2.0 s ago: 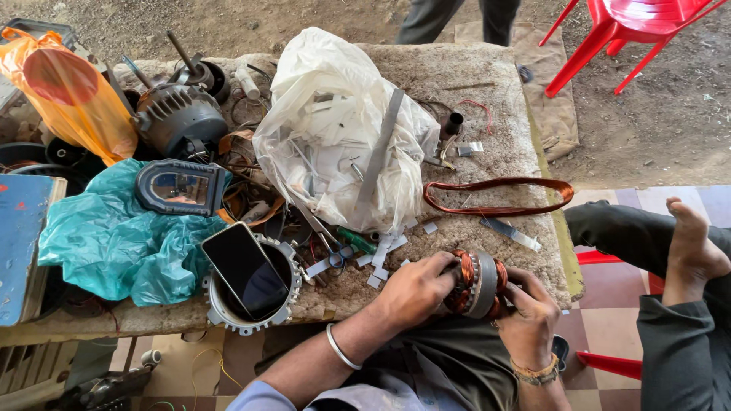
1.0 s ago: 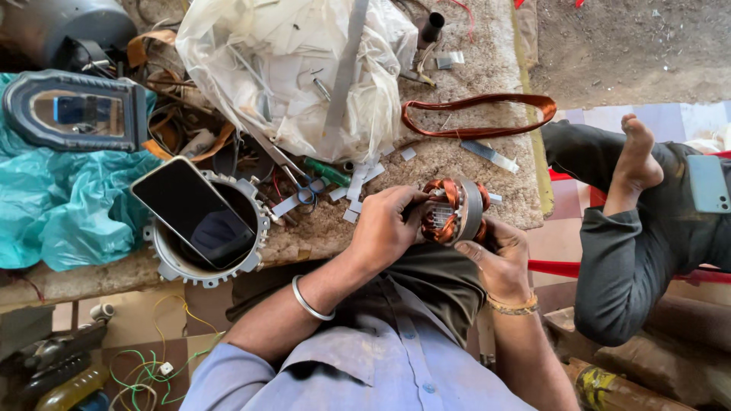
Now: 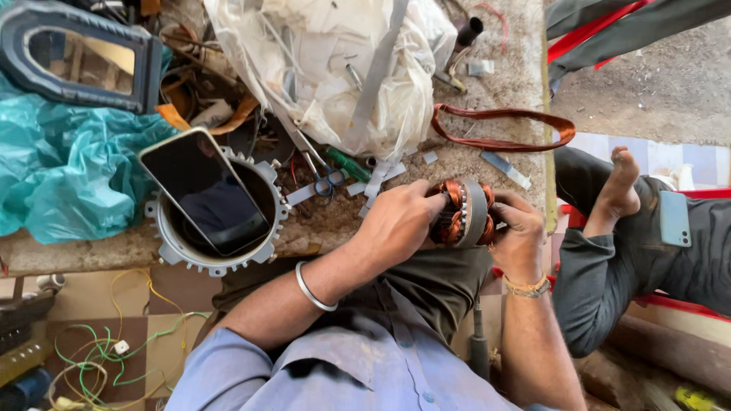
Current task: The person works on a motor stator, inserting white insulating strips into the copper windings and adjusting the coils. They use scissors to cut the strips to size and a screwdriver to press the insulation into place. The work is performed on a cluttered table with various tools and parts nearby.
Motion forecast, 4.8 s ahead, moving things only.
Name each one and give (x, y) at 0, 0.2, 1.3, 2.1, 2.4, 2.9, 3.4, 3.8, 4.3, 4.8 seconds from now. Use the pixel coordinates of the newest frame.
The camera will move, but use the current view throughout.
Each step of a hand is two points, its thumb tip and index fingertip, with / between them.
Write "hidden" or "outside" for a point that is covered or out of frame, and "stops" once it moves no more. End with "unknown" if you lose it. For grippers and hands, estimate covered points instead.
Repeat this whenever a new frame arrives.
long flat steel strip: (379, 66) (379, 66) (379, 66) (379, 66) (379, 66) (379, 66) (379, 66) (379, 66) (377, 53) (426, 26)
left hand: (426, 216)/(433, 208) (422, 214)/(428, 206) (437, 219)/(440, 200) (443, 207)/(440, 192) (437, 221)/(418, 192) (437, 224)/(427, 199) (448, 201)/(433, 177) (443, 198)/(448, 187) (439, 192)/(444, 177) (437, 199)/(443, 188)
right hand: (479, 217)/(480, 200) (477, 222)/(479, 201) (475, 220)/(481, 200) (477, 214)/(480, 200) (482, 225)/(486, 203) (476, 233)/(478, 216) (480, 233)/(481, 209) (505, 185)/(508, 167) (381, 64)/(356, 66) (402, 3)/outside

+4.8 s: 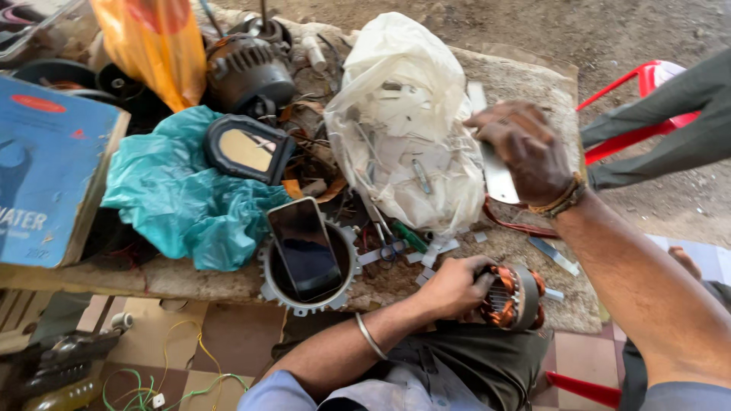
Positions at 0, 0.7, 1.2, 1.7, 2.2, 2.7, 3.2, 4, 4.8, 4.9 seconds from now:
long flat steel strip: (489, 143) (718, 306) (718, 315) (687, 322) (624, 305) (633, 303) (664, 314) (648, 314) stops
left hand: (494, 278)/(499, 269) (495, 283)/(500, 272) (495, 282)/(498, 270) (500, 283)/(503, 270) (495, 281)/(502, 273) (493, 279)/(504, 273) (499, 277)/(506, 266) (494, 288)/(488, 280) stops
right hand: (475, 129)/(476, 128) (629, 289)/(621, 273) (603, 301)/(623, 301) (597, 317)/(609, 316) (575, 299)/(573, 299) (577, 302)/(578, 303) (588, 308)/(590, 308) (578, 303)/(576, 300) (572, 306)/(574, 303) (572, 305)/(573, 301)

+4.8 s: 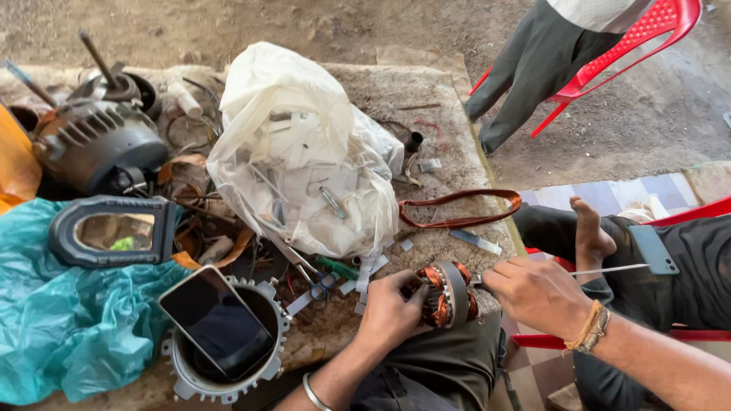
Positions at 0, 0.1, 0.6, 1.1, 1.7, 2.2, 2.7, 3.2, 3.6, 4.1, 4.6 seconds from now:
motor stator with copper windings: (445, 295) (446, 295) (447, 298) (443, 296) (442, 293) (429, 291) (439, 293) (455, 292) (453, 291) (456, 292) (460, 297)
long flat steel strip: (560, 275) (561, 274) (645, 168) (567, 194) (597, 260) (625, 256) (655, 252) (577, 277) (542, 268) (547, 266) (557, 272)
left hand: (424, 287)/(421, 282) (424, 287)/(421, 285) (429, 283)/(424, 292) (428, 287)/(421, 293) (426, 284)/(414, 289) (419, 281)/(413, 283) (426, 285)/(418, 290) (429, 286)/(422, 290) (429, 289)/(423, 285) (427, 290)/(426, 260) (431, 289)/(438, 271)
right hand: (500, 289)/(500, 286) (500, 287)/(500, 283) (557, 166)/(571, 166) (507, 196)/(508, 189) (550, 254)/(537, 237) (696, 158)/(661, 136) (601, 267)/(580, 262) (530, 282)/(507, 273) (507, 276)/(488, 270) (510, 283)/(493, 277) (515, 285)/(494, 277)

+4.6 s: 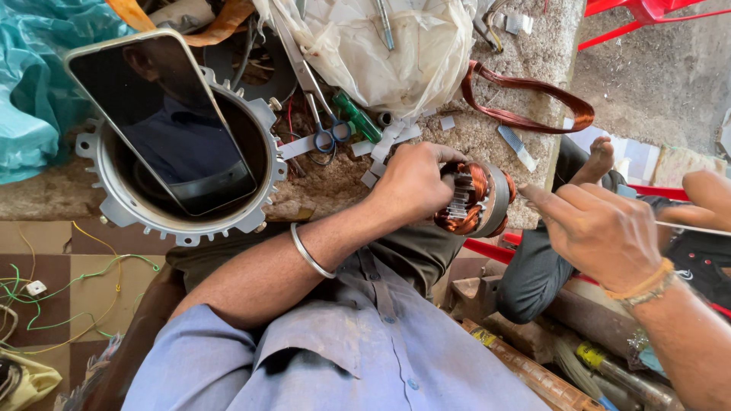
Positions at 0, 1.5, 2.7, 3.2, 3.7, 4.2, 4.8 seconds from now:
long flat steel strip: (611, 215) (595, 209) (596, 213) (587, 217) (591, 215) (589, 212) (594, 218)

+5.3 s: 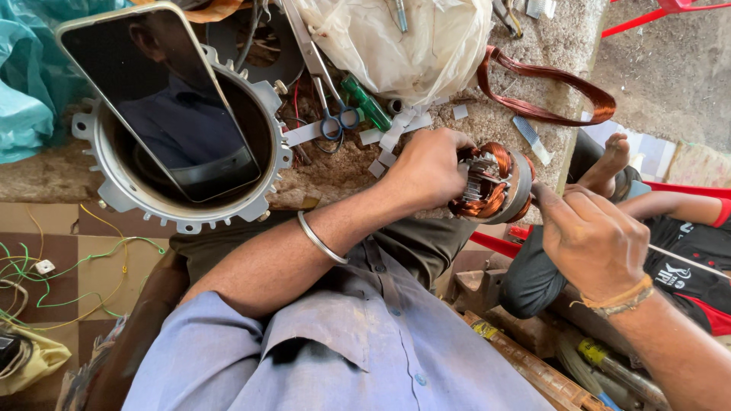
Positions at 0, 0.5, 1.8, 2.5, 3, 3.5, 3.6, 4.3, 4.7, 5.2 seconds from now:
motor stator with copper windings: (495, 183) (495, 182) (482, 178) (481, 179) (482, 178) (467, 183) (470, 183) (463, 183) stops
long flat steel strip: (611, 232) (607, 219) outside stops
small white insulating strip: hidden hidden hidden hidden hidden (525, 188) (525, 188) (518, 188) (512, 190) (490, 184)
left hand: (463, 172)/(475, 154) (463, 169)/(474, 154) (460, 163)/(464, 147) (455, 160)/(472, 132) (470, 164)/(488, 138) (462, 170)/(488, 153) (467, 173)/(489, 155) (469, 183)/(484, 154) stops
right hand: (552, 200)/(539, 190) (554, 199)/(538, 189) (519, 190)/(529, 174) (502, 191)/(514, 170) (491, 195)/(509, 171) (481, 205)/(501, 183) (487, 202)/(500, 182) (527, 202)/(540, 190) (526, 209)/(538, 194) (504, 216)/(509, 193)

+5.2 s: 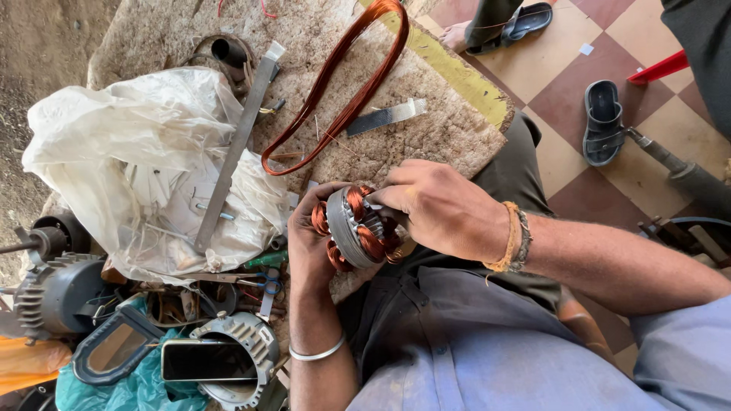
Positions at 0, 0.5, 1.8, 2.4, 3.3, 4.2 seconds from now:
right hand: (410, 214)/(381, 203) (393, 218)/(388, 201) (397, 218)/(396, 211) (399, 218)/(396, 209) (383, 211)/(389, 197) (387, 205)/(395, 190)

